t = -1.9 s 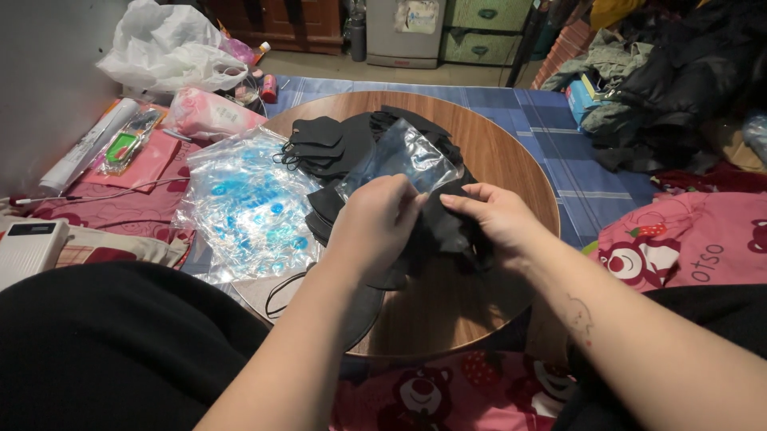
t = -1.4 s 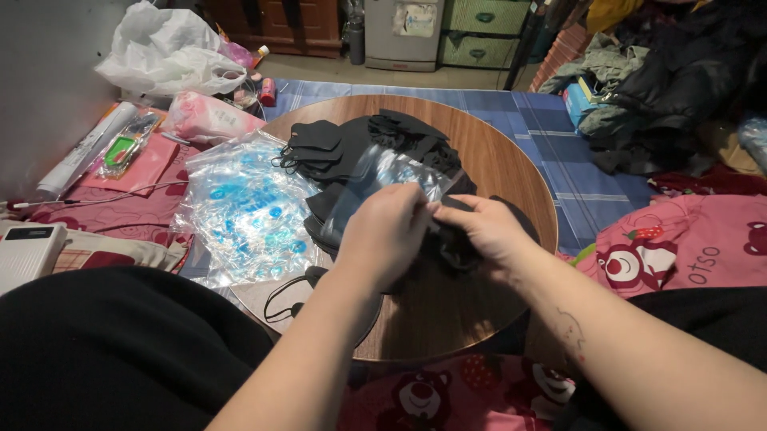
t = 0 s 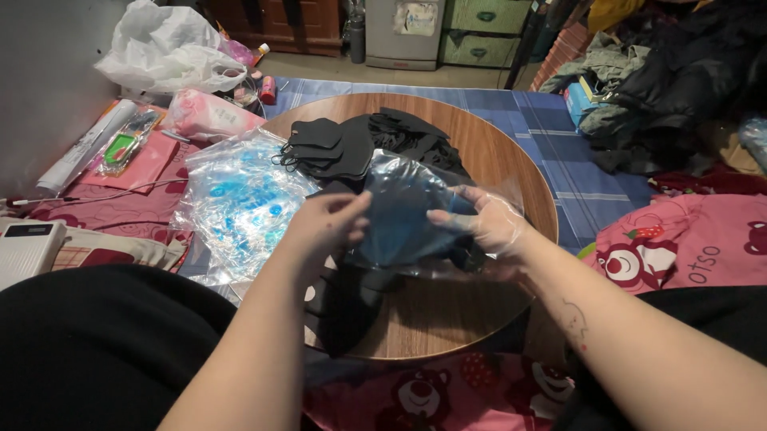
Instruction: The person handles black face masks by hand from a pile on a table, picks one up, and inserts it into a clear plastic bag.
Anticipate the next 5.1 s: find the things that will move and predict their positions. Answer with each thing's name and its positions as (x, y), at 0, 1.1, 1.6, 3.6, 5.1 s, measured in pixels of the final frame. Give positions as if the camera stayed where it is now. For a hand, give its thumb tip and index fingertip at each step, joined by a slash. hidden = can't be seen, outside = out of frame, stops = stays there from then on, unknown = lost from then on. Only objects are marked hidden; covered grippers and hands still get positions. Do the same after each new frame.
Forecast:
clear plastic bag: (431, 218) (383, 184) (424, 164) hidden hidden
bundle of black face masks: (413, 221) (385, 191) (421, 172) hidden hidden
left hand: (372, 193)/(358, 200) (370, 179)/(368, 186) (380, 165)/(379, 170) (347, 188)/(365, 193) (347, 194)/(363, 200)
right hand: (420, 217)/(436, 193) (504, 154)/(488, 172) (449, 175)/(457, 174) outside/(755, 251) outside

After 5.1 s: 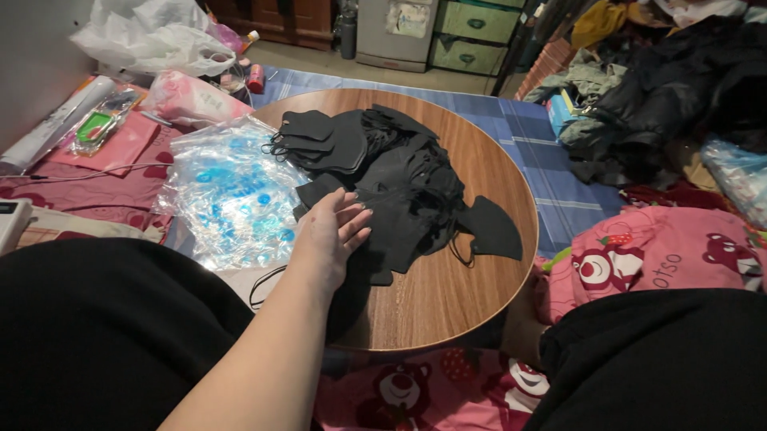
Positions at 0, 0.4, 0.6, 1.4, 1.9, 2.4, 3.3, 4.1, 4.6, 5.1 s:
stack of black face masks: (395, 227) (395, 227) (395, 227) (387, 229) (391, 205) (396, 221) (405, 233) (384, 226) (387, 229) (390, 228)
black face mask: (493, 229) (493, 229) (493, 229) (493, 229) (493, 229) (493, 229) hidden (488, 230) (489, 230) (503, 203)
left hand: (339, 189)/(353, 197) (345, 193)/(357, 200) (351, 203)/(362, 211) (363, 219)/(363, 226) (349, 223)/(356, 221) (380, 217)/(368, 218) (419, 175)/(415, 210) (380, 196)/(384, 206) (388, 205)/(391, 210) (395, 193)/(399, 204)
right hand: (730, 290)/(730, 305) (709, 255)/(712, 270) (647, 199)/(654, 214) (415, 245)/(410, 231) (413, 215)/(412, 200) (398, 265)/(407, 244) (408, 199)/(409, 202) (489, 229)/(497, 214) (490, 243)/(522, 234) (496, 194)/(515, 188)

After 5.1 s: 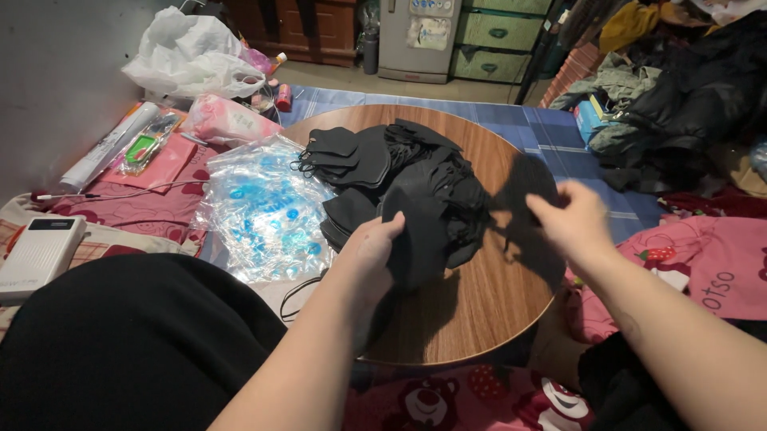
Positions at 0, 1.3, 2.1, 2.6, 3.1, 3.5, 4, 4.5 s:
stack of black face masks: (415, 239) (441, 242) (456, 251) (457, 253) (449, 252) (406, 232) (400, 254) (396, 257)
black face mask: (530, 213) (453, 236) hidden hidden hidden hidden hidden hidden
left hand: (419, 205)/(423, 215) (433, 198)/(441, 210) (471, 217)/(467, 221) (469, 223)/(465, 220) (455, 214)/(452, 218) (375, 198)/(382, 208) (393, 225)/(394, 239) (381, 223)/(382, 234)
right hand: (522, 203)/(542, 197) (463, 202)/(467, 191) (450, 219)/(457, 207) (447, 225)/(454, 210) (445, 223)/(445, 202) (452, 216)/(452, 215) (422, 243)/(417, 196) (420, 235)/(419, 199)

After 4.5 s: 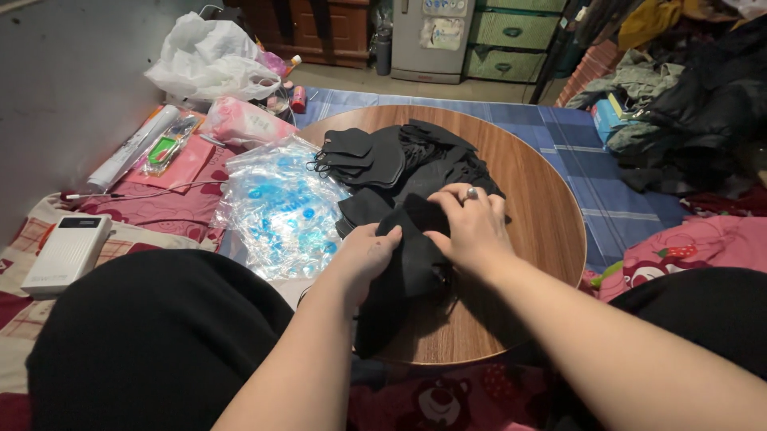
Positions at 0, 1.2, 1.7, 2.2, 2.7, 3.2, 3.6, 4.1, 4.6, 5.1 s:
stack of black face masks: (410, 257) (423, 240) (428, 240) (430, 241) (414, 241) (414, 255) (414, 258) (414, 258) (418, 259) (427, 253)
black face mask: (429, 210) (431, 230) (437, 232) hidden hidden hidden hidden hidden hidden hidden
black face mask: hidden hidden hidden hidden hidden (433, 199) (429, 213) (429, 207) (433, 213) (468, 177)
left hand: (395, 223)/(396, 234) (368, 179)/(427, 204) (408, 179)/(439, 203) (431, 200)/(437, 215) (379, 214)/(384, 223) (387, 235)/(391, 244) (384, 237)/(387, 244) (385, 236)/(388, 244) (390, 236)/(390, 243) (407, 222)/(412, 233)
right hand: (434, 236)/(433, 200) (421, 203)/(428, 195) (425, 210)/(433, 201) (419, 198)/(430, 197) (436, 208)/(452, 219) (437, 244)/(438, 203) (438, 245)/(430, 206) (437, 241)/(431, 216) (443, 229)/(449, 220) (485, 158)/(506, 140)

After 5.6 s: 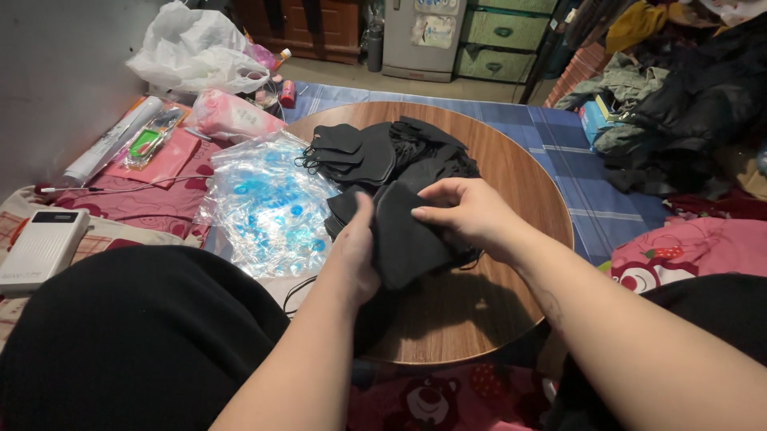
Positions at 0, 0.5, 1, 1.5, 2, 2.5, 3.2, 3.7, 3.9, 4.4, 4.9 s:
stack of black face masks: (405, 243) (407, 243) (414, 243) (386, 225) (392, 240) (396, 235) (405, 240) (413, 239) (417, 243) (352, 202) (356, 206)
black face mask: hidden hidden hidden hidden (428, 214) (425, 188) (410, 233) hidden hidden hidden hidden
left hand: (368, 187)/(400, 209) (377, 175)/(408, 206) (413, 198)/(416, 210) (359, 191)/(364, 198) (369, 201)/(368, 209) (383, 193)/(388, 206) (364, 175)/(406, 209) (410, 204)/(412, 211) (421, 207)/(420, 214) (330, 175)/(333, 178) (333, 184)/(342, 179)
right hand: (413, 216)/(416, 196) (410, 222)/(415, 206) (406, 214)/(414, 197) (427, 193)/(436, 191) (436, 228)/(438, 202) (426, 175)/(427, 170) (409, 217)/(413, 211) (412, 220)/(417, 186) (407, 222)/(412, 206) (417, 217)/(436, 221) (382, 382)/(335, 307)

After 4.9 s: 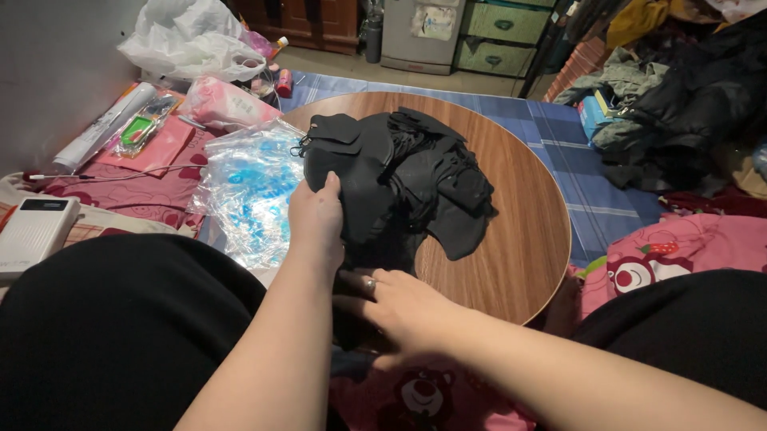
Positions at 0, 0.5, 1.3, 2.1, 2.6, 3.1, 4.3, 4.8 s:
stack of black face masks: (354, 196) (355, 197) (356, 203) (386, 201) (390, 202) (392, 201) (406, 205) (367, 205)
black face mask: (354, 305) (360, 298) (447, 161) (397, 195) (398, 200) hidden hidden hidden
left hand: (330, 173)/(340, 169) (331, 165)/(333, 170) (333, 176)/(331, 182) (349, 151)/(377, 171) (351, 157)/(379, 179) (367, 166)/(374, 183) (393, 180)/(392, 199) (338, 177)/(342, 194)
right hand: (377, 373)/(331, 298) (364, 289)/(365, 289) (487, 130)/(478, 140) (389, 219)/(401, 217) (384, 230)/(395, 232) (383, 229)/(401, 226) (429, 186)/(430, 184) (449, 222)/(485, 195)

